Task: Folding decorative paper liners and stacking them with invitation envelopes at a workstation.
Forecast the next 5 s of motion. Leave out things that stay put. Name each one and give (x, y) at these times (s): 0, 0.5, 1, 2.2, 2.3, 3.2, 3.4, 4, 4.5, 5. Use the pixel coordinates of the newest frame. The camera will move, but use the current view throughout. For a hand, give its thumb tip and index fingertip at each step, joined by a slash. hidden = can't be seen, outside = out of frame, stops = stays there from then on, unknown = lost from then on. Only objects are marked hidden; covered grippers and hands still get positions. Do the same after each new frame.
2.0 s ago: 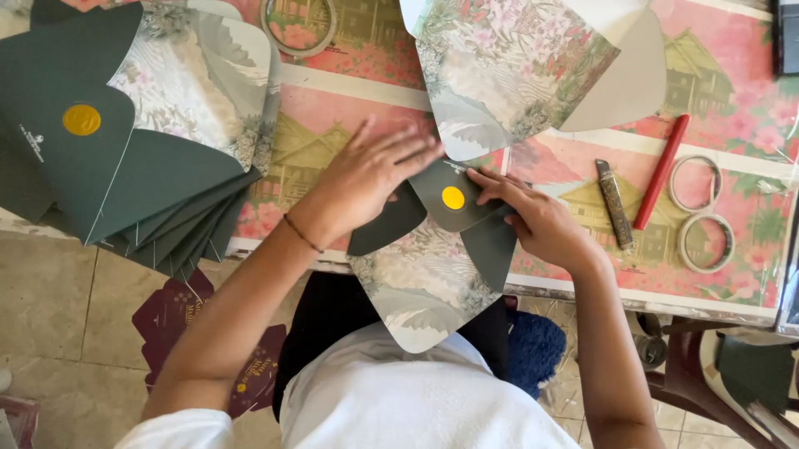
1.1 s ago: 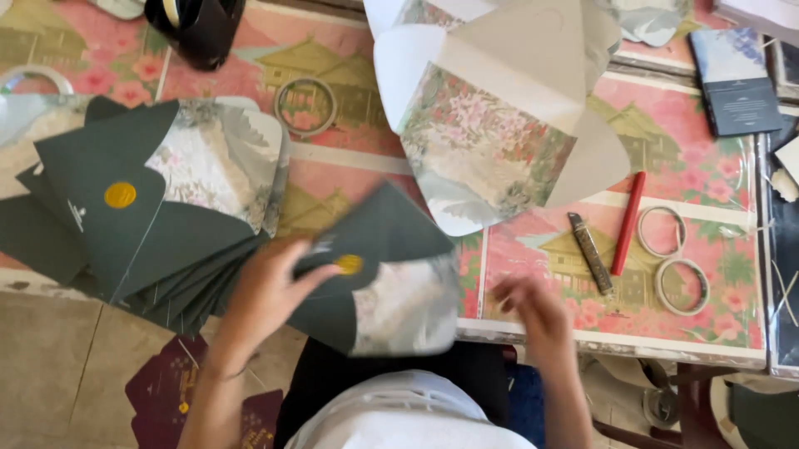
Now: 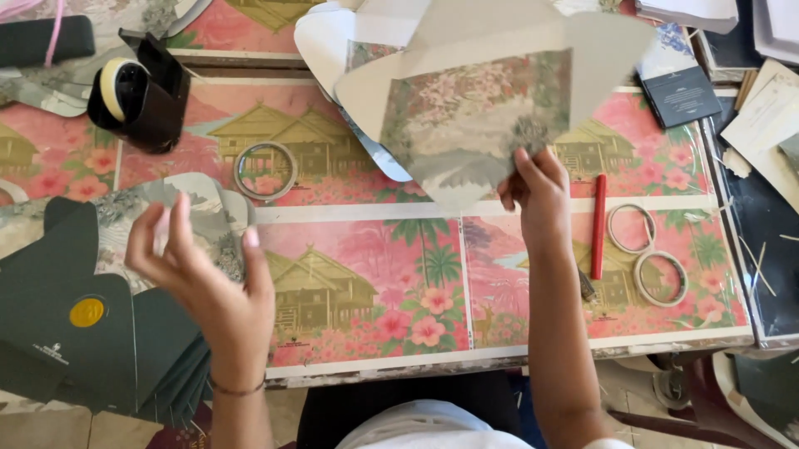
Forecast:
unfolded envelope sheet with floral liner: (481, 85) (427, 63) (429, 83) (428, 160) (425, 161) (423, 160) (424, 167) (426, 181) (412, 241) (414, 277)
stack of unfolded envelope sheets: (356, 60) (403, 78) (418, 83) (428, 105) (427, 104) (423, 91) (423, 95) (423, 107) (417, 153) (415, 180)
red pen-like stick: (599, 227) (599, 227) (599, 227) (599, 227) (599, 227) (599, 227) (591, 208) (472, 82) (467, 158) (470, 176)
left hand: (241, 227)/(182, 196) (384, 41)/outside (431, 12)/outside (408, 62)/(413, 51) (405, 71)/(387, 50) (452, 145)/(444, 108) (463, 163)/(452, 124) (471, 177)/(451, 126) (457, 234)/(447, 193) (458, 262)/(445, 215)
right hand: (516, 154)/(528, 179) (511, 120)/(512, 134) (495, 126)/(508, 122) (383, 242)/(397, 187) (380, 240)/(395, 186) (556, 193)/(556, 171) (574, 225)/(621, 220) (489, 96)/(482, 94) (469, 190)/(466, 140) (481, 209)/(473, 159)

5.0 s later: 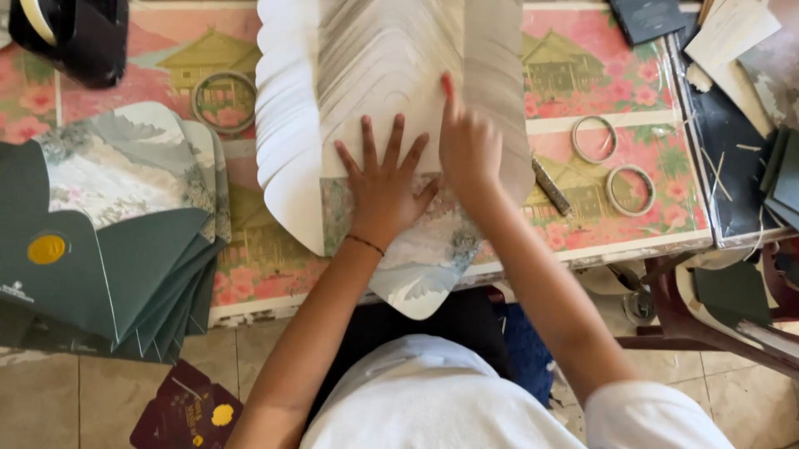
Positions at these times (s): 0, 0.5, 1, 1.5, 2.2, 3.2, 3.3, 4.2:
unfolded envelope sheet with floral liner: (399, 187) (395, 205) (414, 243) (417, 249) (415, 244) (414, 233) (411, 232) (409, 239)
stack of unfolded envelope sheets: (392, 94) (390, 124) (402, 143) (404, 154) (404, 148) (401, 137) stops
red pen-like stick: (448, 92) (385, 88) (362, 151) (432, 122) (468, 126) (465, 101) (467, 109) (459, 115)
left hand: (442, 181)/(426, 133) (446, 200)/(424, 143) (449, 247)/(429, 199) (460, 248)/(444, 196) (461, 242)/(440, 186) (458, 230)/(437, 177) stops
right hand: (461, 131)/(450, 75) (413, 106)/(385, 62) (388, 177)/(377, 152) (438, 131)/(432, 113) (471, 139)/(474, 130) (458, 130)/(459, 132) (458, 131)/(461, 131) (457, 129)/(467, 140)

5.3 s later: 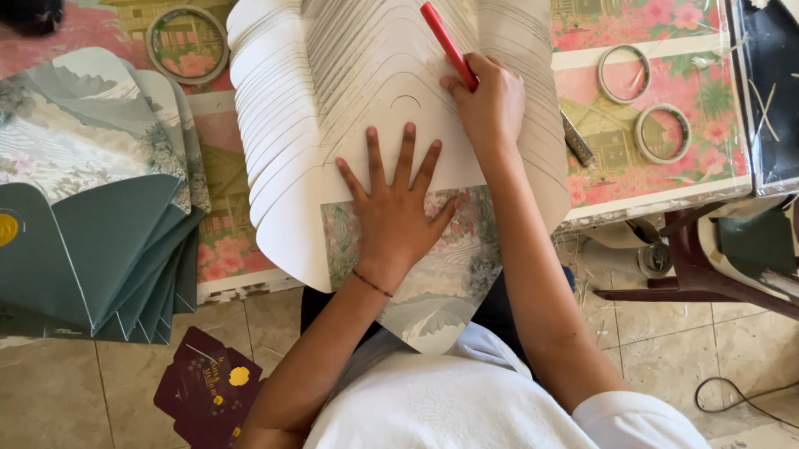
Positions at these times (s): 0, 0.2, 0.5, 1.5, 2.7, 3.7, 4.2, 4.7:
unfolded envelope sheet with floral liner: (409, 206) (408, 210) (408, 212) (410, 219) (408, 224) (408, 234) stops
stack of unfolded envelope sheets: (395, 100) (393, 105) (394, 105) (397, 104) (396, 108) (394, 123) stops
red pen-like stick: (449, 46) (449, 50) (469, 41) (456, 34) (458, 33) (435, 49) (461, 43) (445, 38)
left hand: (464, 199)/(438, 139) (462, 205)/(437, 144) (443, 193)/(440, 147) (446, 208)/(432, 92) (451, 219)/(431, 106) (450, 231)/(430, 121) (450, 201)/(430, 120) (450, 210)/(429, 101)
right hand: (445, 80)/(468, 90) (451, 77)/(464, 91) (460, 58)/(479, 76) (457, 57)/(468, 68) (449, 56)/(461, 63) (447, 74)/(453, 84) (447, 56)/(463, 58) (443, 62)/(455, 71)

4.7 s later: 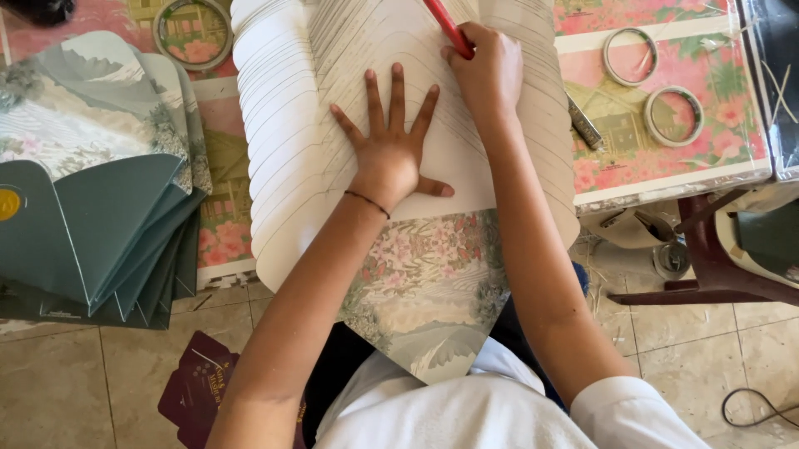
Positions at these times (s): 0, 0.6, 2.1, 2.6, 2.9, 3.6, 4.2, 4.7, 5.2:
unfolded envelope sheet with floral liner: (417, 227) (417, 231) (416, 243) (415, 243) (418, 242) (417, 242) (419, 254) (420, 254) (419, 261)
red pen-like stick: (449, 25) (457, 14) (444, 12) (452, 4) outside outside (453, 4) outside (446, 5)
left hand: (458, 197)/(434, 85) (457, 203)/(435, 91) (456, 202)/(435, 105) (454, 208)/(439, 85) (454, 207)/(437, 85) (455, 209)/(438, 86) (457, 221)/(439, 99) (457, 221)/(438, 101) (458, 229)/(440, 107)
right hand: (448, 51)/(460, 58) (455, 35)/(467, 53) (452, 50)/(462, 60) (456, 31)/(463, 42) (455, 24)/(461, 24) (450, 25)/(466, 28) (454, 40)/(450, 31) (447, 24)/(461, 21) (449, 35)/(450, 31)

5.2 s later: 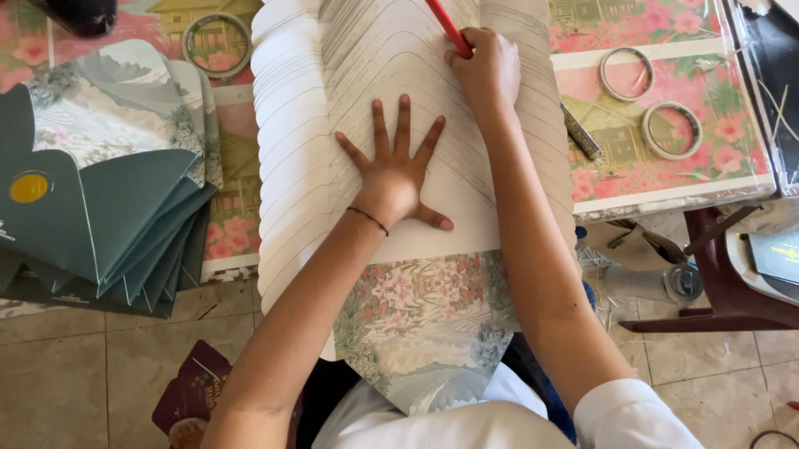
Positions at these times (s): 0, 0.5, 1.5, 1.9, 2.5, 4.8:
stack of unfolded envelope sheets: (407, 131) (410, 127) (408, 127) (409, 127) (411, 126) (406, 148)
red pen-like stick: (449, 26) (455, 15) (454, 17) (458, 12) (458, 10) hidden
right hand: (452, 54)/(453, 50) (456, 32)/(464, 49) (451, 38)/(456, 44) (452, 31)/(455, 37) (449, 30)/(455, 31) unknown

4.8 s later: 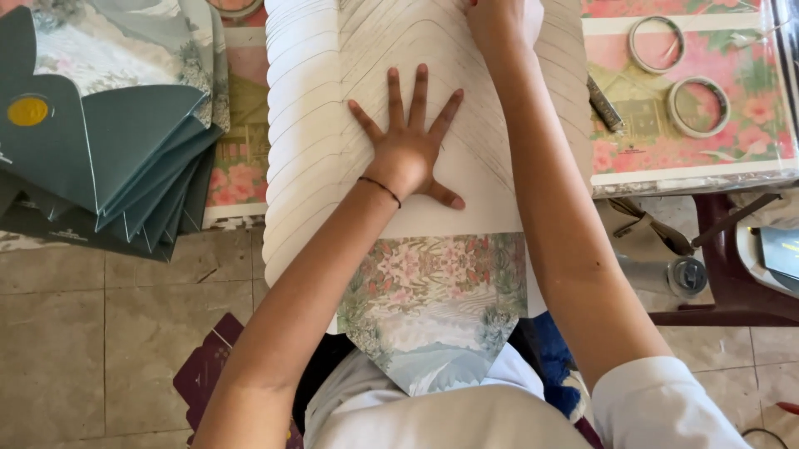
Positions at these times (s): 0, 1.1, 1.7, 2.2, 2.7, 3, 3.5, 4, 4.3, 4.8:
unfolded envelope sheet with floral liner: (431, 243) (437, 173) (432, 167) (433, 168) (431, 157) (432, 157) (435, 157) (429, 164) (434, 162) (424, 164)
stack of unfolded envelope sheets: (422, 112) (428, 15) (424, 10) (419, 22) (416, 21) (418, 21) (419, 25) (416, 15) stops
worn metal utility knife: (604, 106) (604, 106) (604, 106) (635, 53) (495, 118) (502, 114) hidden hidden hidden hidden
bunch of white tape backing strips: hidden hidden hidden hidden hidden hidden (474, 74) (481, 22) outside (482, 60)
left hand: (466, 215)/(461, 91) (462, 140)/(452, 15) (463, 134)/(452, 5) (464, 133)/(444, 22) (467, 144)/(436, 28) (467, 142)/(435, 27) (446, 137)/(437, 28) (466, 108)/(433, 27) (459, 92)/outside (469, 117)/outside

